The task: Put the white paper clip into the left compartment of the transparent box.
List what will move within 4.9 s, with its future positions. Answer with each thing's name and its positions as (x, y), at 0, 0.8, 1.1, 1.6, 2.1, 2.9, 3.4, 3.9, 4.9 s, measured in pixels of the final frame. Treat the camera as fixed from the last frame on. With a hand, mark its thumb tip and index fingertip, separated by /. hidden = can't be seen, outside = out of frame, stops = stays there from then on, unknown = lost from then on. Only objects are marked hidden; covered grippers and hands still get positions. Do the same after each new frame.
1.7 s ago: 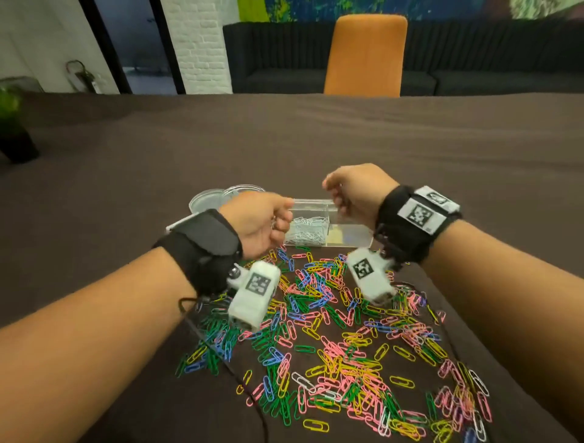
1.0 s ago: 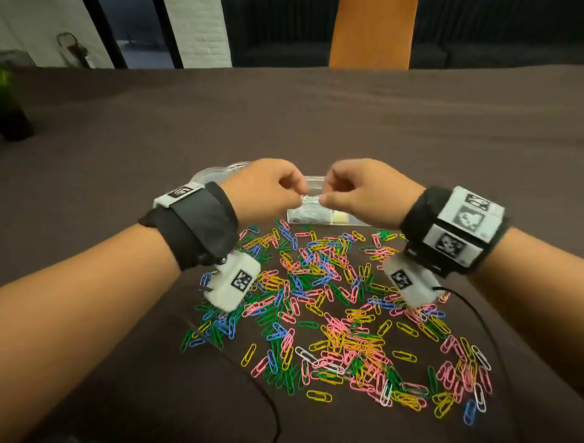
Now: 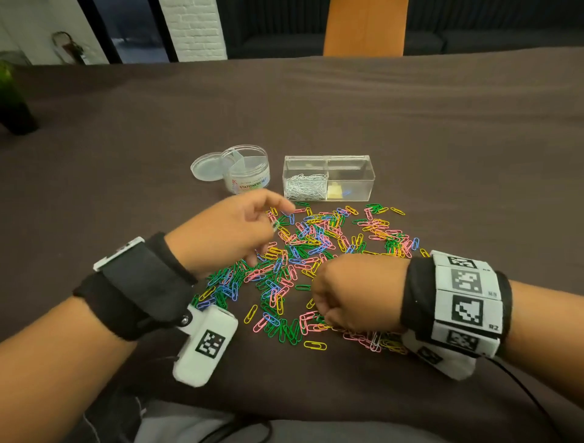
white paper clip: (375, 341) (375, 341) (375, 341) (364, 324) (351, 320) hidden hidden hidden (315, 247)
white paper clip: (460, 342) (460, 342) (460, 342) (460, 342) (460, 342) (460, 342) (461, 298) (462, 258) hidden
left hand: (267, 237)/(291, 225) (310, 301)/(329, 301) (379, 331)/(395, 330) (375, 314)/(374, 309) (367, 325)/(360, 298) (355, 303)/(344, 296) (337, 289)/(322, 296) (346, 245)/(324, 266) (319, 239)/(325, 238)
right hand: (323, 308)/(324, 312) (333, 297)/(337, 304) (408, 273)/(383, 264) (458, 276)/(456, 278) (463, 315)/(451, 290) (479, 325)/(488, 321) (458, 347)/(465, 339) (457, 266)/(446, 265) (402, 272)/(407, 274)

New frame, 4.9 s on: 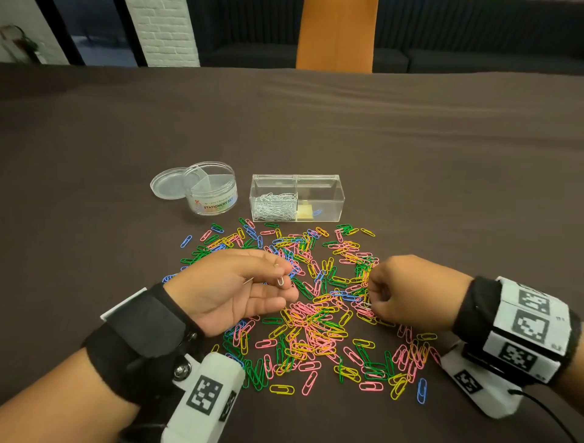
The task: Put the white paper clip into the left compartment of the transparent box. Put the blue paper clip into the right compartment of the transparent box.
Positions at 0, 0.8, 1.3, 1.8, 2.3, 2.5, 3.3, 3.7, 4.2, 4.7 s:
blue paper clip: (186, 241) hidden hidden (182, 242) hidden hidden hidden (140, 259) hidden hidden
left hand: (285, 273)/(292, 270) (279, 125)/(279, 158) (243, 162)/(257, 168) (189, 228)/(186, 232) (197, 238)/(182, 234) (190, 233)/(185, 236) (171, 286)/(161, 280) (149, 257)/(162, 251) (176, 243)/(183, 249) (198, 265)/(181, 262)
right hand: (372, 300)/(377, 302) (302, 154)/(302, 153) (277, 162)/(271, 169) (286, 227)/(285, 222) (288, 225)/(291, 226) (280, 190)/(284, 192) (257, 233)/(256, 239) (267, 213)/(256, 205) (219, 221)/(221, 222) (223, 230)/(232, 231)

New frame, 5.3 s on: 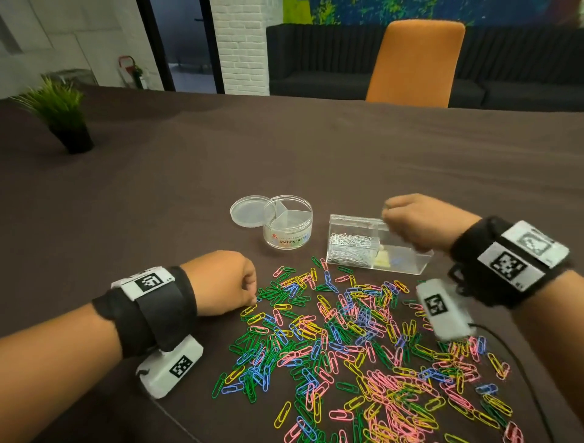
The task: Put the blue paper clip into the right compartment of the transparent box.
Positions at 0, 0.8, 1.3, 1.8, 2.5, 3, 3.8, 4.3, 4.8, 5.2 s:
left hand: (257, 295)/(250, 294) (318, 226)/(315, 240) (413, 241)/(417, 238) (398, 281)/(393, 283) (380, 282)/(374, 287) (355, 271)/(352, 267) (340, 276)/(334, 274) (349, 280)/(346, 284) (337, 275)/(325, 274) (321, 269)/(320, 263)
right hand: (388, 220)/(393, 229) (461, 258)/(455, 259) (480, 357)/(479, 338) (488, 340)/(487, 339) (477, 306)/(474, 312) (396, 295)/(391, 298) (385, 303)/(392, 300) (391, 293)/(380, 284) (403, 277)/(404, 276) (382, 277)/(391, 287)

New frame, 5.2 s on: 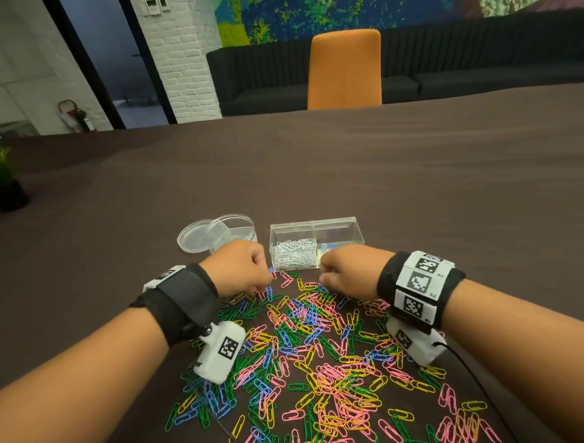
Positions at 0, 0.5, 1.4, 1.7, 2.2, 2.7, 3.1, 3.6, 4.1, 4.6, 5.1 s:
blue paper clip: hidden hidden (254, 269) (262, 252) (316, 232) hidden hidden hidden hidden hidden hidden
left hand: (265, 280)/(261, 274) (266, 280)/(267, 282) (252, 272)/(250, 272) (260, 259)/(259, 257) (308, 231)/(309, 233) (323, 225)/(338, 220) (278, 227)/(286, 224) (240, 303)/(230, 301) (223, 287)/(222, 291) (247, 307)/(252, 297) (233, 293)/(230, 291)
right hand: (320, 275)/(330, 283) (334, 284)/(332, 287) (323, 278)/(325, 285) (318, 286)/(322, 285) (324, 284)/(334, 284) (358, 218)/(343, 219) (345, 225)/(326, 227) (343, 304)/(344, 307) (334, 280)/(335, 277) (339, 279)/(327, 281) (339, 278)/(330, 284)

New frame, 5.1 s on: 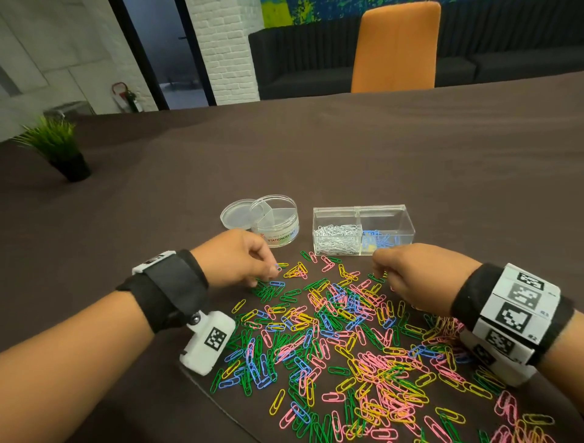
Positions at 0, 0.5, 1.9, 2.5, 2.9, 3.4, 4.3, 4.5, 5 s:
left hand: (275, 271)/(273, 269) (274, 322)/(271, 316) (251, 291)/(245, 292) (245, 280)/(234, 286) (254, 286)/(255, 292) (254, 307)/(258, 299) (383, 202)/(369, 215) (386, 211)/(384, 214) (366, 226)/(382, 215)
right hand: (387, 266)/(376, 272) (340, 271)/(340, 280) (282, 307)/(287, 308) (270, 276)/(281, 273) (293, 255)/(295, 269) (362, 225)/(353, 229) (428, 249)/(421, 257) (410, 219)/(407, 222) (383, 237)/(375, 227)

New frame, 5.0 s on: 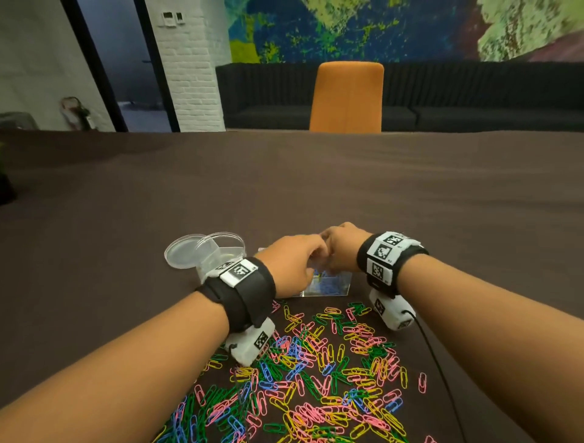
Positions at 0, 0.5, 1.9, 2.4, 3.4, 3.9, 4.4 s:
round clear plastic jar: (222, 255) (222, 255) (222, 255) (220, 259) (221, 267) stops
left hand: (309, 268)/(325, 257) (279, 274)/(283, 278) (278, 275)/(285, 279) (209, 238)/(201, 237) (210, 259)/(196, 248) (256, 357)/(252, 350) (280, 335)/(277, 339)
right hand: (327, 278)/(320, 267) (311, 274)/(316, 277) (326, 271)/(328, 275) (325, 237)/(320, 235) (265, 248)/(259, 253) (292, 332)/(281, 335) (306, 345)/(305, 349)

